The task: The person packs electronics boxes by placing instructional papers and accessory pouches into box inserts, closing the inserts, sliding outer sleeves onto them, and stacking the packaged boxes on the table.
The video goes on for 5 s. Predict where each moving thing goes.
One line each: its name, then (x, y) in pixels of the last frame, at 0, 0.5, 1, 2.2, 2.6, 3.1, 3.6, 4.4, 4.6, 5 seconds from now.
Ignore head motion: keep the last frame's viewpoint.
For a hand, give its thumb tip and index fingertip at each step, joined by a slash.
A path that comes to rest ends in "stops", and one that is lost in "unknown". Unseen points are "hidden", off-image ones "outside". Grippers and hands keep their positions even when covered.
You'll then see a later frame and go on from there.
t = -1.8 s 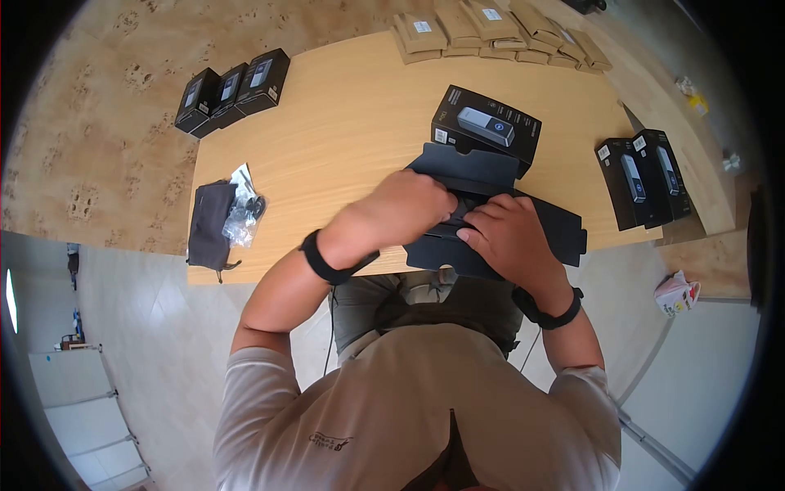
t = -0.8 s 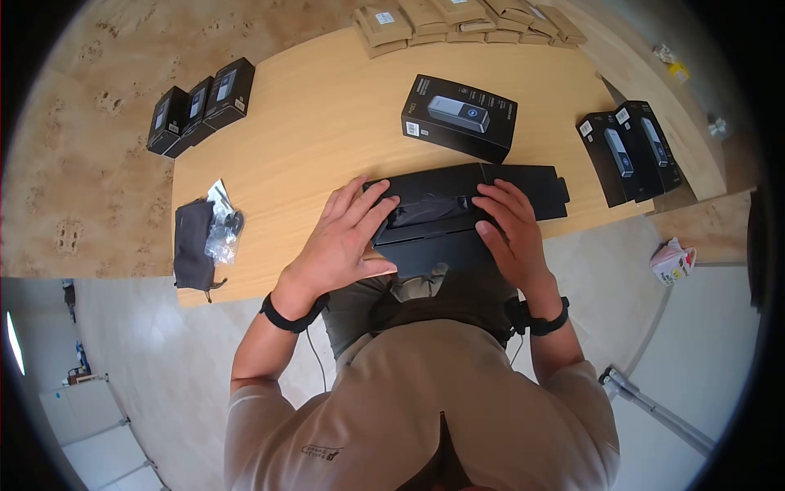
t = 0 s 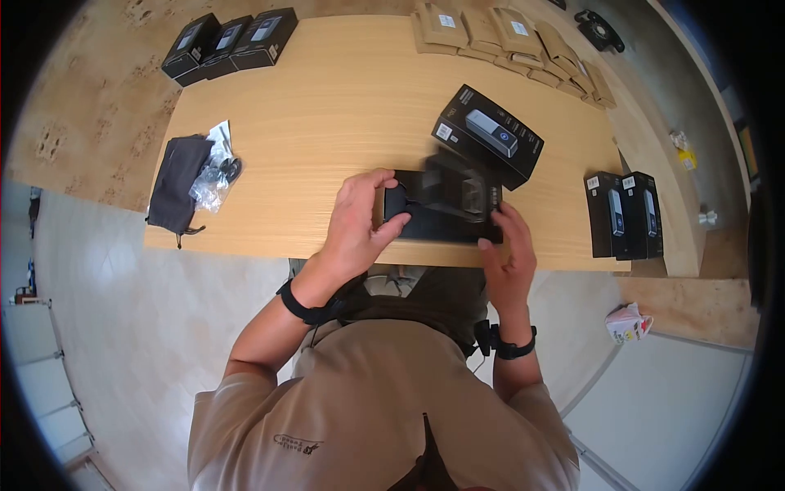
black inner box with robot logo: (444, 209) (439, 204) (420, 205) (342, 203) (343, 201) hidden hidden hidden hidden hidden
black printed product sleeve: (488, 135) (488, 135) (488, 135) (454, 200) (448, 200) (410, 213) (319, 82) (215, 34) (228, 27) (220, 35)
left hand: (400, 218)/(392, 174) (377, 225)/(378, 195) (384, 248)/(391, 195) (311, 251)/(307, 200) (318, 245)/(317, 192) (375, 262)/(376, 181) (296, 135)/(272, 90) (227, 46)/(206, 42) (247, 47)/(235, 32) (351, 193)/(355, 169)
right hand: (485, 243)/(495, 216) (476, 239)/(482, 215) (457, 247)/(463, 217) (477, 242)/(474, 173) (464, 240)/(460, 173) (433, 248)/(417, 186) (457, 229)/(475, 190) (454, 223)/(465, 206) (504, 224)/(527, 203) (634, 241)/(665, 225)

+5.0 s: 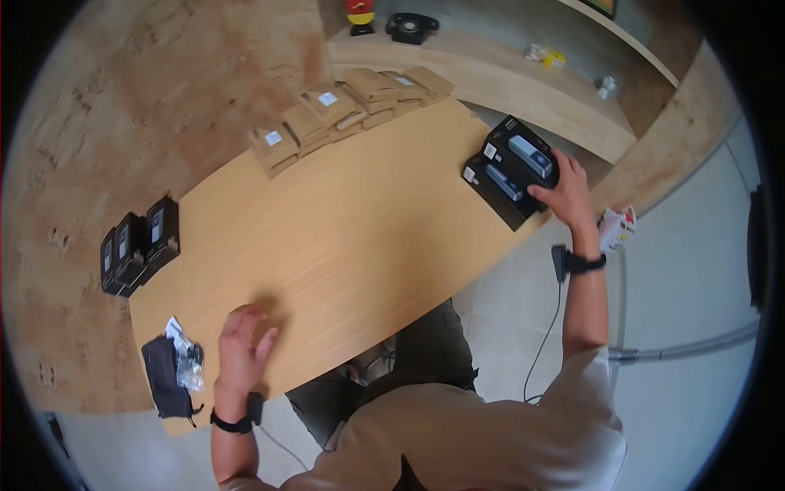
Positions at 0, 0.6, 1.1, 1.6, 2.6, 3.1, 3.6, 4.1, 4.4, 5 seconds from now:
black printed product sleeve: (525, 153) (337, 335) (329, 338) (288, 338) (240, 274) stops
black inner box with robot logo: hidden hidden hidden (371, 305) (358, 317) (320, 319) (331, 327) (314, 329) (321, 337) (325, 328)
left hand: (272, 335)/(263, 317) (289, 356)/(286, 322) (270, 331)/(275, 326) (226, 333)/(231, 333) (337, 356)/(318, 298) (313, 358)/(283, 298) (294, 326)/(285, 317) (281, 314)/(286, 309) (289, 315)/(293, 305) (248, 351)/(237, 337)
right hand: (533, 191)/(552, 150) (374, 348)/(345, 302) (381, 354)/(353, 304) (415, 323)/(394, 268) (410, 331)/(390, 279) (366, 338)/(346, 272) (415, 279)/(404, 272) (354, 307)/(341, 297) (361, 355)/(341, 323) unknown

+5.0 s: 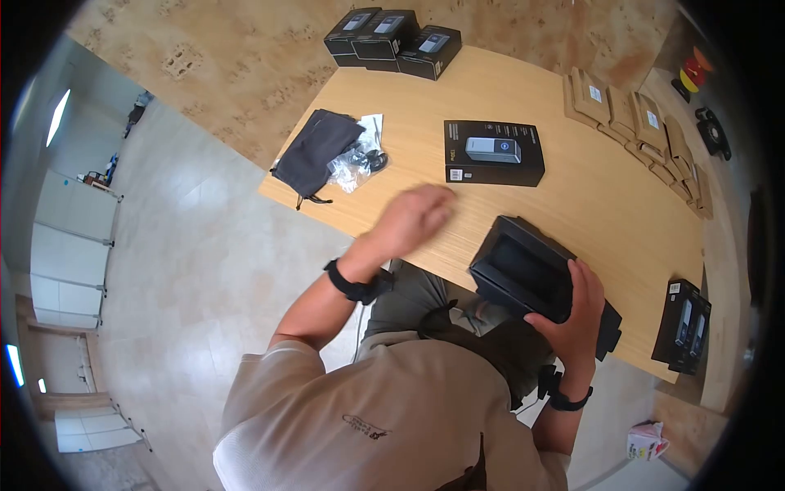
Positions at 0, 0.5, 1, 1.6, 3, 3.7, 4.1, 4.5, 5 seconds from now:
black inner box with robot logo: (530, 270) (538, 268) (537, 268) (539, 270) (569, 262) (586, 260) stops
white instruction leaflet: hidden hidden (384, 142) (533, 240) (581, 260) stops
dark gray drawstring pouch: (315, 152) (315, 152) (315, 152) (315, 152) (315, 152) (316, 151) (328, 178) (458, 281) (475, 250)
black cable in clear bag: (359, 167) (359, 167) (359, 167) (359, 167) (359, 167) (359, 167) (359, 167) (405, 175) (406, 157)
left hand: (446, 213)/(450, 193) (382, 158)/(385, 132) (380, 145)/(386, 132) (517, 225)/(518, 212) (388, 187)/(383, 163) (284, 186)/(287, 174) (292, 168)/(292, 159) (389, 197)/(386, 185) (387, 163)/(380, 155)

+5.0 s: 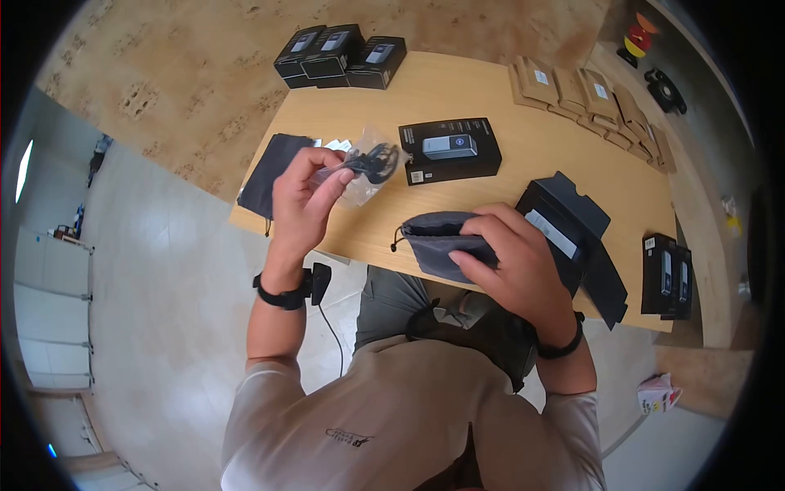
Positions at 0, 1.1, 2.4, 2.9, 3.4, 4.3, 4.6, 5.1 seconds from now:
dark gray drawstring pouch: (446, 243) (475, 259) (478, 213) (498, 254) (507, 262) (603, 243) stops
black cable in clear bag: (367, 167) (474, 225) hidden hidden hidden hidden hidden hidden
left hand: (350, 174)/(342, 168) (476, 230)/(476, 217) (462, 222)/(470, 218) (470, 285)/(490, 244) (469, 259)/(472, 233) (556, 228)/(567, 211) (549, 229)/(563, 224) (541, 235)/(543, 235)
right hand: (462, 254)/(472, 232) (480, 253)/(486, 242) (478, 248)/(475, 220) (500, 240)/(488, 227) (499, 273)/(485, 247) (561, 283)/(582, 260) (559, 284)/(578, 264) (560, 283)/(583, 251)

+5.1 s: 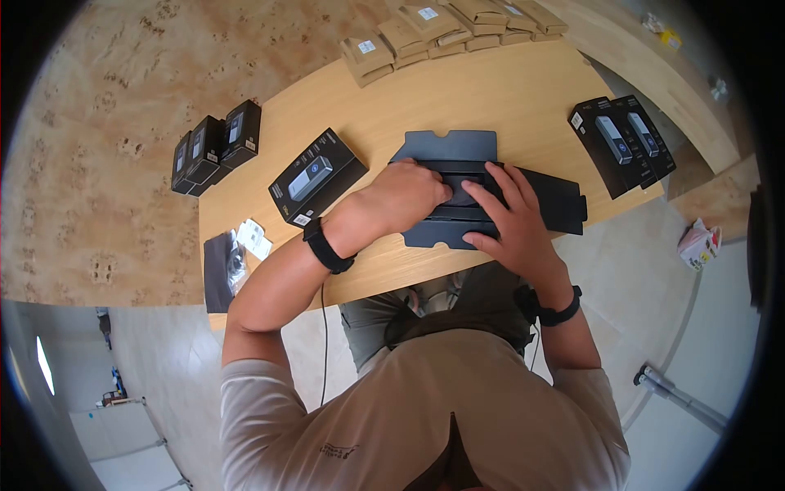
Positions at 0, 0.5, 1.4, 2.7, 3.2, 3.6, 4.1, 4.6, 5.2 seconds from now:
black inner box with robot logo: (453, 191) (444, 199) (427, 208) (420, 230) (423, 224) (425, 225) (415, 218) (415, 220) (348, 273)
dark gray drawstring pouch: (456, 189) (435, 198) (347, 234) (347, 234) hidden hidden hidden hidden hidden
left hand: (425, 202)/(430, 200) (442, 245)/(431, 208) (370, 234)/(360, 214) (379, 273)/(371, 232) (389, 249)/(387, 224) (393, 249)/(386, 224) (377, 262)/(351, 230) (384, 262)/(361, 238) (346, 326)/(313, 298)
right hand: (473, 236)/(474, 191) (487, 214)/(482, 198) (448, 224)/(448, 212) (454, 234)/(451, 203) (459, 223)/(461, 204) (527, 242)/(528, 216) (457, 244)/(454, 215) (450, 247)/(446, 219) (351, 199)/(318, 154)

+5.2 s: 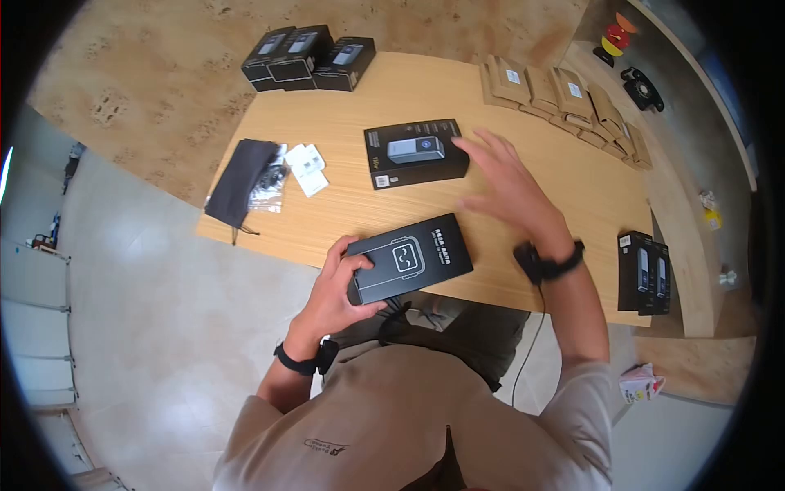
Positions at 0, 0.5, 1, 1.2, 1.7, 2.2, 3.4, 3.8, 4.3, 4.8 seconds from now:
black printed product sleeve: (415, 152) (454, 193) (501, 237) (482, 242) (455, 223) (351, 40) (341, 45) stops
black inner box with robot logo: (408, 258) (326, 223) (409, 238) (408, 239) hidden hidden hidden hidden hidden hidden
black printed product sleeve: (637, 270) (637, 270) (637, 270) (637, 270) (637, 270) (637, 270) (637, 270) (620, 258) (467, 264) (430, 242)
left hand: (380, 306)/(367, 265) (324, 278)/(292, 250) (376, 278)/(371, 238) (379, 278)/(381, 232) (417, 261)/(427, 212) (357, 56)/(329, 35) (363, 96)/(363, 86) (431, 233)/(429, 223) (435, 234)/(419, 234) (392, 209)/(387, 217)
right hand: (464, 197)/(464, 141) (475, 224)/(467, 160) (511, 271)/(522, 206) (497, 277)/(500, 214) (478, 267)/(490, 217) (505, 264)/(516, 243) (577, 265)/(598, 248) (606, 284)/(630, 269) (475, 309)/(506, 260) (502, 322)/(533, 265)

